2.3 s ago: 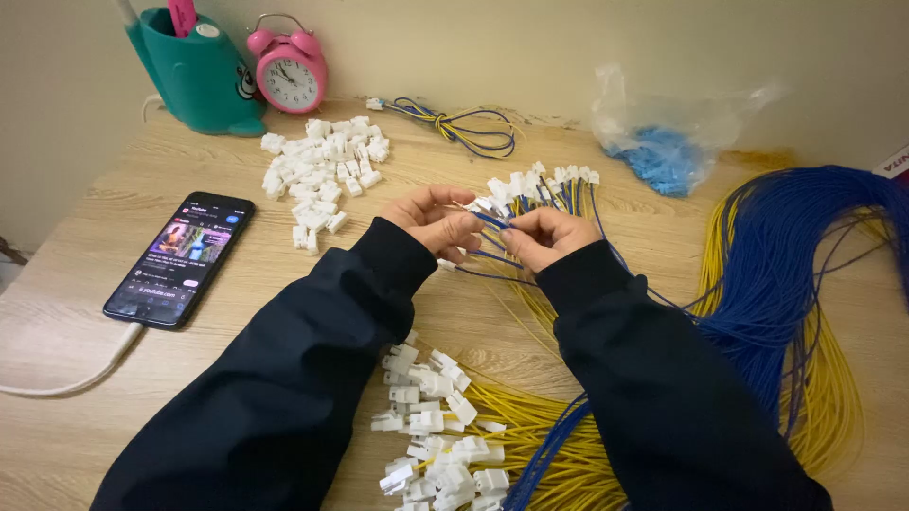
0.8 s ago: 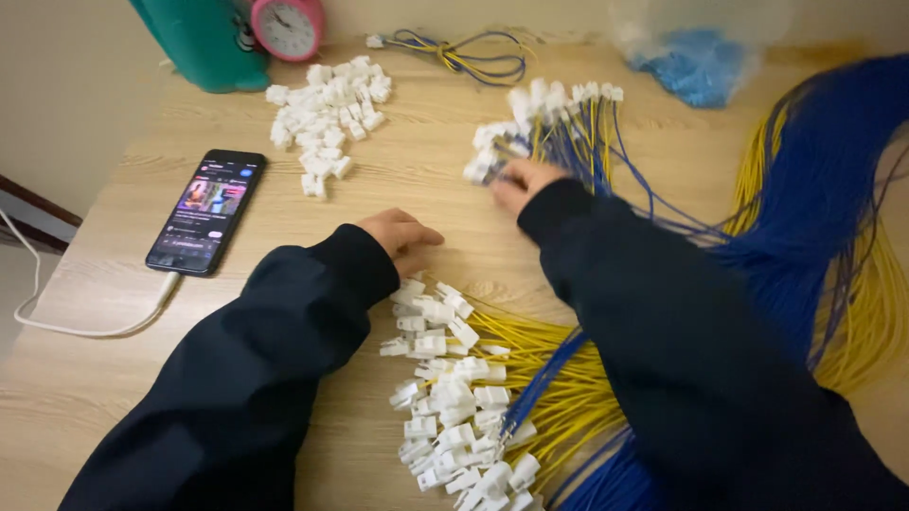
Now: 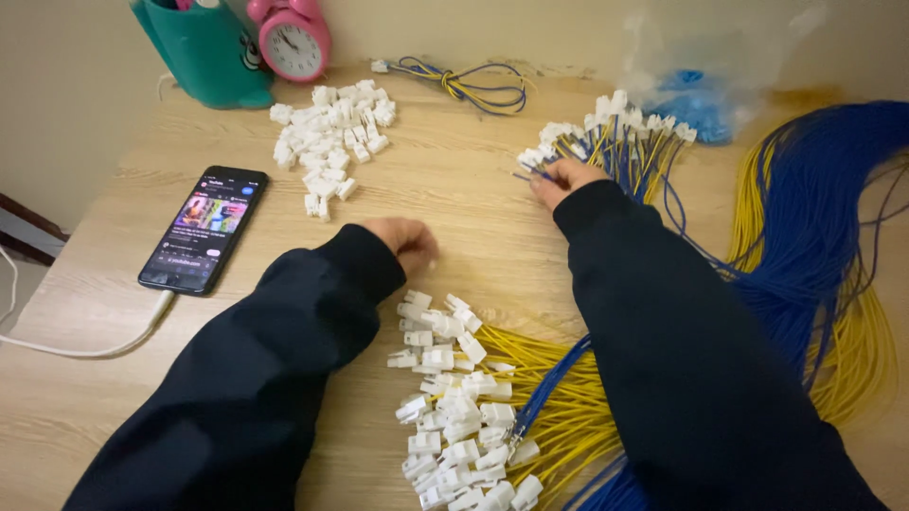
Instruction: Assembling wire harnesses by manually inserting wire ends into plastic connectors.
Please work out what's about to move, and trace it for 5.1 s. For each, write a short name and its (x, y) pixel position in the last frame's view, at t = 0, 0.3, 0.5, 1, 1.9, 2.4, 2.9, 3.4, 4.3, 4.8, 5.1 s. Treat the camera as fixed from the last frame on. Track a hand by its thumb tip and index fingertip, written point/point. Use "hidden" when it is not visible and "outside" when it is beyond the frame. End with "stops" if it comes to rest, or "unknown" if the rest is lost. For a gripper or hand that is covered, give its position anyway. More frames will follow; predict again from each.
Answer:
small bunch of blue wires: (541, 175) (532, 174) (529, 184) (532, 184) (525, 191) (525, 189) (526, 190) (526, 190) (533, 158) (557, 336) (550, 344)
white connector on a yellow wire: (430, 263) (463, 191) (470, 187) (468, 183) (473, 183) (477, 183) (477, 184) (478, 184) (471, 204) stops
left hand: (429, 258)/(436, 251) (462, 190)/(462, 172) (465, 188)/(468, 173) (465, 186)/(464, 162) (469, 185)/(468, 165) (470, 183)/(469, 167) (473, 185)/(472, 165) (473, 184)/(471, 165) (467, 210)/(463, 177) outside outside
right hand: (534, 181)/(540, 180) (519, 184)/(525, 182) (514, 195)/(519, 189) (521, 194)/(523, 190) (515, 193)/(520, 192) (512, 193)/(521, 193) (515, 193)/(520, 193) (511, 197)/(515, 190) (522, 165)/(525, 162) (568, 372)/(547, 337) (564, 387)/(550, 343)

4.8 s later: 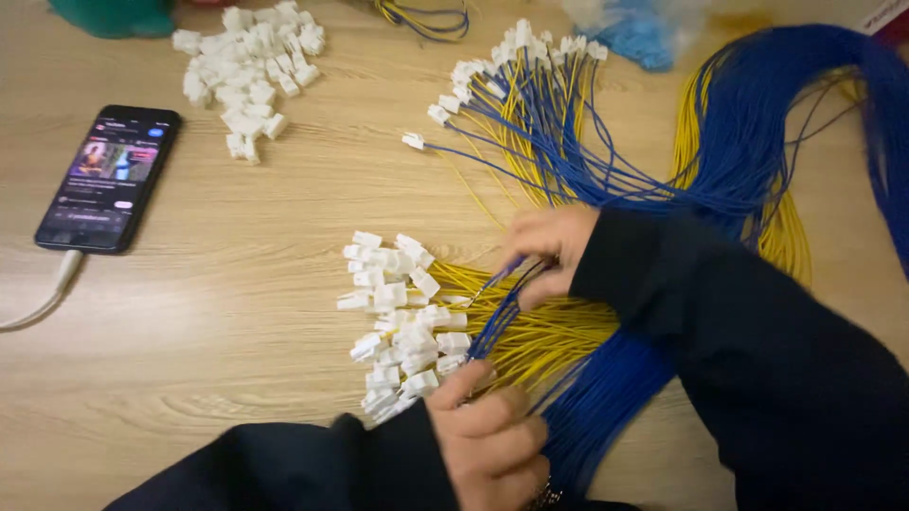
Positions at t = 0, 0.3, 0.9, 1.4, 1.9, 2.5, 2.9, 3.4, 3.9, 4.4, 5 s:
small bunch of blue wires: (508, 273) (502, 282) (486, 157) (495, 157) (470, 157) (477, 119) (485, 110) (488, 128) (482, 133) stops
bundle of yellow wires with white connectors: (457, 329) (455, 333) (454, 225) (444, 300) stops
left hand: (548, 469)/(548, 465) (540, 460)/(558, 458) (461, 330)/(471, 312) (365, 136)/(343, 71) (387, 86)/(438, 96) (469, 118)/(458, 110) (462, 120)/(446, 87) (444, 147)/(452, 137) (410, 211)/(407, 188) (418, 170)/(418, 155) (418, 186)/(424, 179)
right hand: (520, 306)/(498, 275) (517, 322)/(502, 282) (519, 150)/(517, 167) (516, 162)/(510, 182) (470, 164)/(467, 183) (471, 140)/(479, 143) (483, 117)/(482, 130) (475, 143)/(482, 151) (471, 150)/(480, 155) (473, 140)/(481, 148) (467, 143)/(473, 151)

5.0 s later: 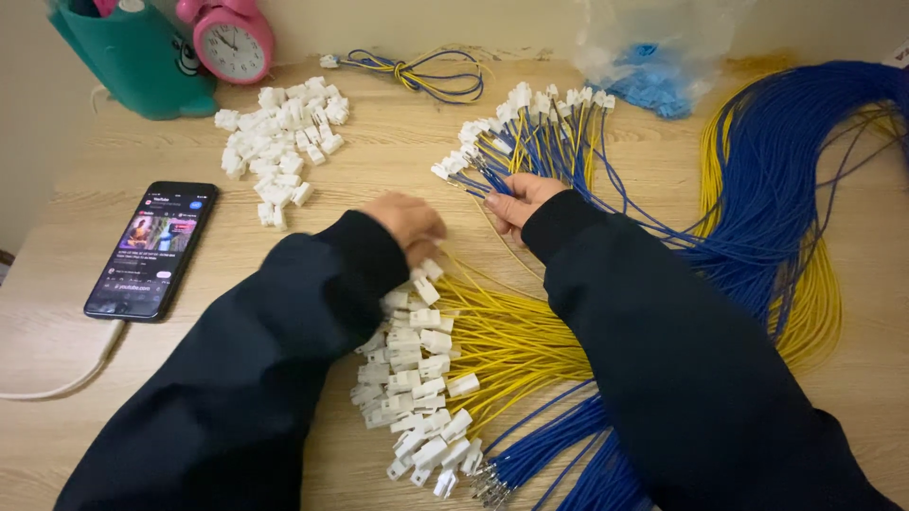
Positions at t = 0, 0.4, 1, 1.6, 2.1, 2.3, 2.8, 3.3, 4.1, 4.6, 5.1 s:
small bunch of blue wires: (496, 185) (496, 191) (500, 180) (499, 187) (502, 196) (501, 198) (485, 201) (483, 205) (469, 240) (480, 235) (474, 196)
white connector on a yellow wire: (409, 216) (406, 220) (424, 202) (430, 184) (429, 182) (428, 182) (434, 185) (442, 193) (440, 174) (440, 174) hidden
left hand: (436, 241)/(442, 235) (421, 228)/(404, 243) (427, 208)/(421, 190) (424, 169)/(422, 181) (424, 157)/(420, 183) (424, 156)/(417, 185) (435, 161)/(425, 184) (449, 169)/(437, 186) (447, 187)/(436, 182) (438, 197)/(445, 191) (446, 205)/(449, 194)
right hand: (483, 198)/(490, 204) (486, 205)/(492, 211) (490, 197)/(495, 199) (486, 198)/(492, 203) (485, 201)/(489, 203) (479, 206)/(487, 203) (475, 195)/(484, 213) (472, 206)/(482, 206) (450, 253)/(463, 251) (464, 268)/(463, 244) (471, 203)/(477, 213)

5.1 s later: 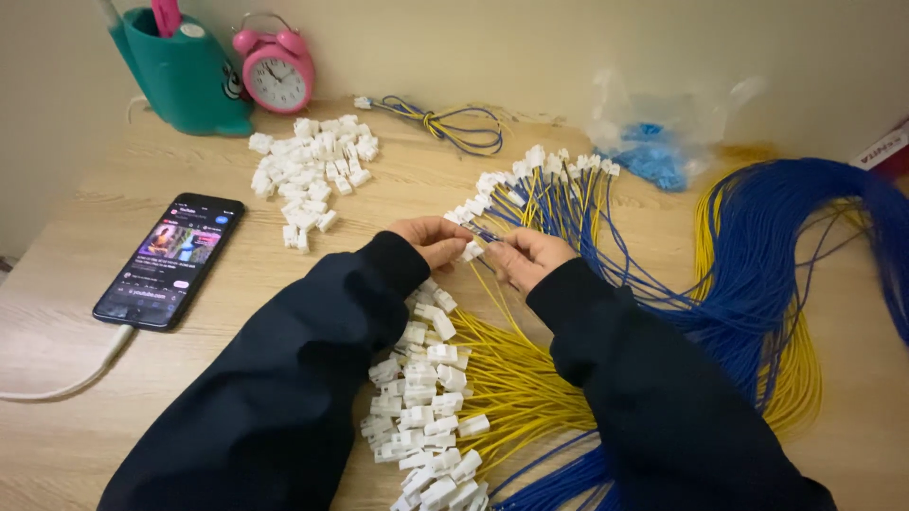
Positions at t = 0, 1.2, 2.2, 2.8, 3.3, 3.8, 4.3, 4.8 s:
small bunch of blue wires: (493, 240) (520, 250) (508, 258) (500, 261) (499, 260) (497, 260) (483, 315) (499, 283)
left hand: (462, 245)/(466, 235) (465, 244)/(465, 238) (472, 232)/(466, 242) (470, 229)/(462, 241) (472, 231)/(463, 242) (470, 232)/(462, 241) (472, 237)/(461, 240) (450, 220)/(455, 233)
right hand: (490, 246)/(493, 256) (499, 261)/(513, 261) (495, 268)/(512, 269) (492, 272)/(513, 274) (490, 270)/(506, 271) (483, 265)/(500, 263) (465, 339)/(466, 325) (484, 303)/(485, 295)

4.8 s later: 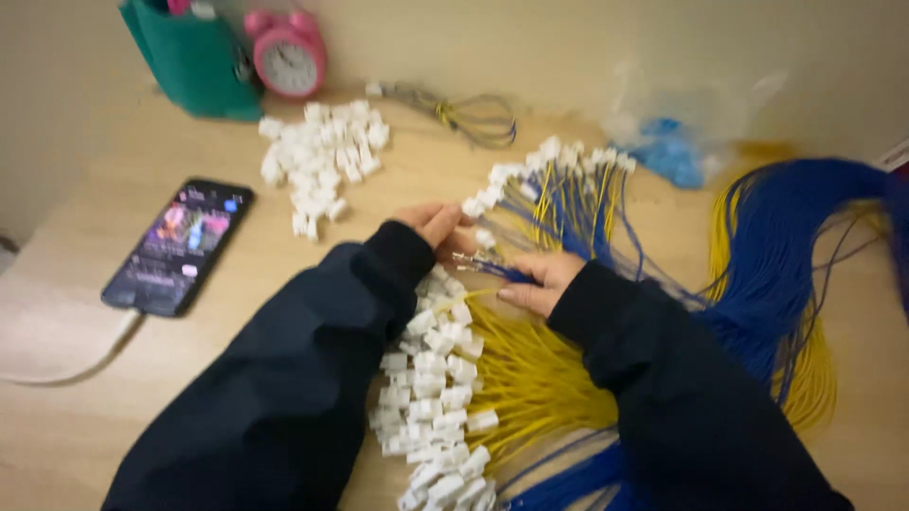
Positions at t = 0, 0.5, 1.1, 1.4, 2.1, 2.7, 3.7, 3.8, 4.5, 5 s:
small bunch of blue wires: (507, 274) (515, 265) (527, 238) (516, 223) (511, 228) (515, 265) (523, 246) (521, 247) (518, 248) (513, 250)
white connector on a yellow wire: hidden (421, 266) (456, 220) (465, 224) (472, 234) (466, 228) (469, 231) (470, 232) (472, 235) (474, 239)
left hand: (459, 208)/(464, 222) (461, 214)/(470, 224) (457, 198)/(463, 202) (466, 205)/(471, 209) (480, 218)/(480, 221) (466, 205)/(477, 215) (467, 205)/(478, 220) (468, 207)/(478, 221) (473, 211)/(482, 225) (481, 217)/(484, 229)
right hand: (492, 294)/(493, 286) (499, 283)/(503, 288) (516, 251)/(521, 254) (517, 229)/(518, 237) (509, 238)/(514, 241) (498, 266)/(502, 260) (509, 243)/(516, 247) (501, 243)/(510, 246) (495, 244)/(504, 246) (492, 245)/(500, 247)

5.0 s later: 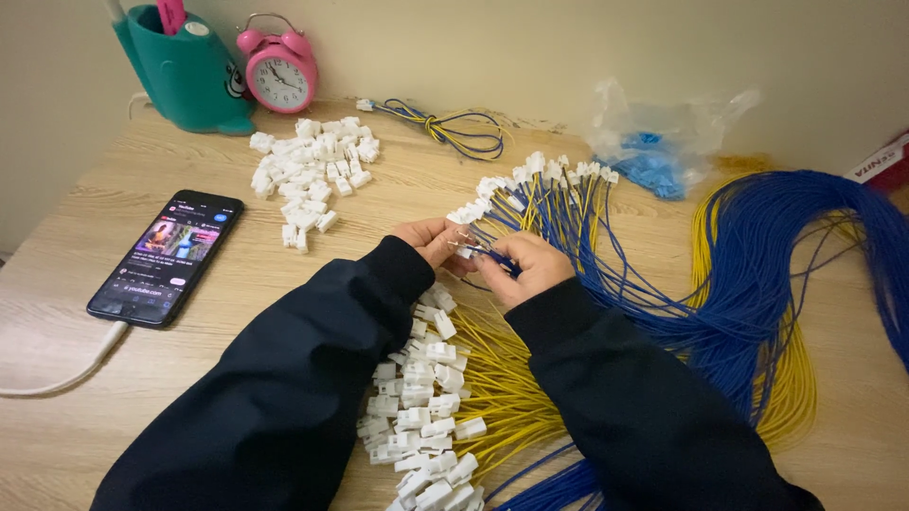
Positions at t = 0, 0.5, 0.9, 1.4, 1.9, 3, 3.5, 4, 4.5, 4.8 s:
small bunch of blue wires: (501, 261) (495, 259) (487, 283) (493, 280) (506, 270) (514, 254) (515, 265) (511, 268) (501, 270) (497, 267)
white connector on a yellow wire: (464, 251) (461, 238) (463, 235) (467, 233) hidden hidden hidden hidden hidden hidden
white connector on a yellow wire: hidden hidden hidden (448, 295) (453, 293) (466, 257) stops
left hand: (471, 229)/(474, 241) (469, 232)/(466, 227) (453, 234)/(461, 219) (439, 228)/(451, 215) (460, 235)/(464, 232) (464, 243)/(468, 244) stops
right hand: (481, 257)/(489, 259) (478, 252)/(481, 257) (472, 313)/(483, 296) (484, 301)/(499, 291) (494, 288)/(503, 285) (497, 263)/(502, 263) (502, 276)/(511, 275) (492, 268)/(507, 272) (485, 273)/(503, 277) (484, 268)/(499, 272)

